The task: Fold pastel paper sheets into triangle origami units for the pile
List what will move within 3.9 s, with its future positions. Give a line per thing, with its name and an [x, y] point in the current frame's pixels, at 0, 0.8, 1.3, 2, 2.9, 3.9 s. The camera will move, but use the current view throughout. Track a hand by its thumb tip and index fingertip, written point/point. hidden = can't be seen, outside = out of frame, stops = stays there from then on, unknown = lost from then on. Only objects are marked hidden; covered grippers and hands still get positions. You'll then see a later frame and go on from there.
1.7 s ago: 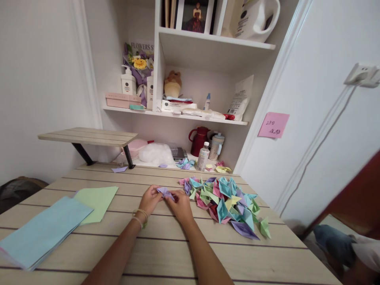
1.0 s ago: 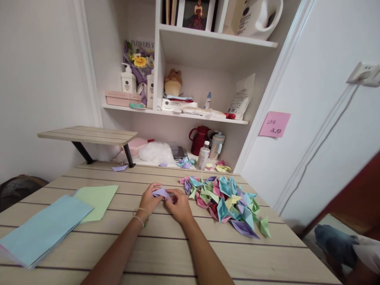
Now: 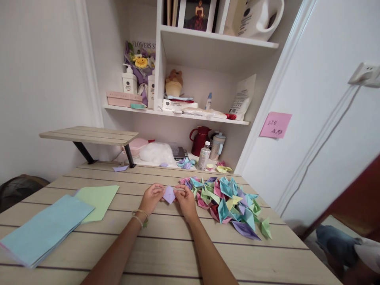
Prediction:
right hand: [175, 192]/[174, 189] [171, 195]/[169, 190] [173, 193]/[171, 189] [174, 195]/[172, 191] [172, 194]/[171, 190] [171, 198]/[169, 198]

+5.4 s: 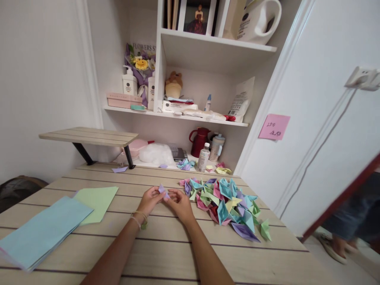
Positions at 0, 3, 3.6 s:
purple origami paper: [164, 192] [177, 187] [177, 187]
light blue paper sheet: [47, 230] hidden [157, 179]
left hand: [166, 194]/[164, 193] [159, 187]/[158, 187] [148, 181]/[156, 181]

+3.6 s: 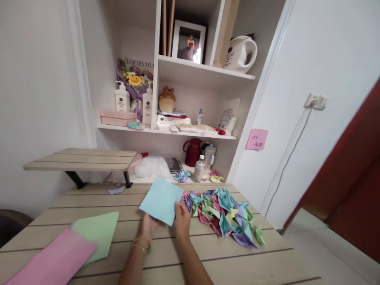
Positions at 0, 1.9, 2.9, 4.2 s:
light blue paper sheet: [161, 200] [167, 210] [165, 203] [169, 205]
left hand: [153, 204]/[160, 201] [158, 210]/[154, 203] [161, 210]/[159, 207] [170, 214]/[171, 213]

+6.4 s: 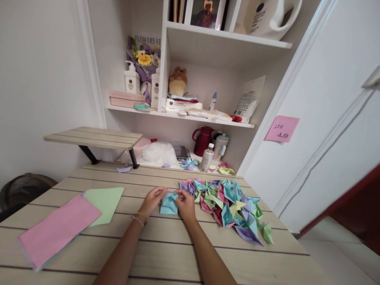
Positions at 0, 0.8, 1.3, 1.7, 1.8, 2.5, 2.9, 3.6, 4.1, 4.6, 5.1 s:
light blue paper sheet: [169, 203] [171, 195] [168, 197] [172, 199] [171, 198] [169, 194] [169, 192] [167, 191] [166, 190] [167, 193] [171, 195]
left hand: [166, 192]/[168, 190] [165, 193]/[166, 190] [164, 192]/[165, 192] [167, 196]/[165, 191] [167, 196]/[165, 191] [166, 197]/[165, 194] [165, 194]/[165, 189] [167, 196]/[164, 188] [168, 196]/[165, 188] [168, 196]/[166, 190] [170, 200]/[173, 189]

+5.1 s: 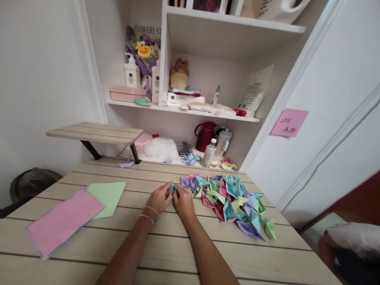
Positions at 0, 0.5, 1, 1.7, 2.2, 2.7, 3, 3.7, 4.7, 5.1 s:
left hand: [172, 194]/[175, 184] [171, 194]/[174, 185] [169, 189]/[168, 188] [168, 189]/[168, 187] [170, 193]/[169, 192] [170, 190]/[172, 189] stops
right hand: [175, 193]/[172, 184] [177, 191]/[176, 188] [173, 195]/[173, 189] [171, 198]/[172, 187] [171, 194]/[172, 191] [173, 192]/[173, 189] [175, 190]/[175, 182] [174, 192]/[174, 185] [172, 192]/[169, 184] [171, 193]/[166, 194]

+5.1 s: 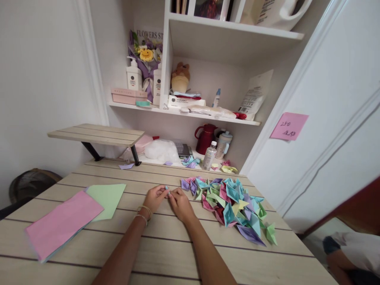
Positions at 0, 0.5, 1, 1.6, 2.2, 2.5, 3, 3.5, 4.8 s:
light blue paper sheet: [167, 189] [171, 193] [172, 192] [169, 196] [167, 198] [171, 191] [171, 194] [168, 189] [168, 187]
left hand: [170, 192]/[169, 191] [170, 194]/[172, 190] [170, 193]/[169, 188] [170, 194]/[170, 195] [168, 191]/[167, 191] [167, 189]/[167, 185] [171, 195]/[170, 191] [170, 192]/[166, 191] [163, 184]/[166, 182]
right hand: [171, 196]/[166, 197] [174, 195]/[171, 186] [177, 193]/[174, 191] [173, 195]/[172, 195] [172, 199]/[171, 201] [175, 194]/[174, 195] [172, 195]/[173, 194] [171, 196]/[172, 189] [175, 193]/[172, 192]

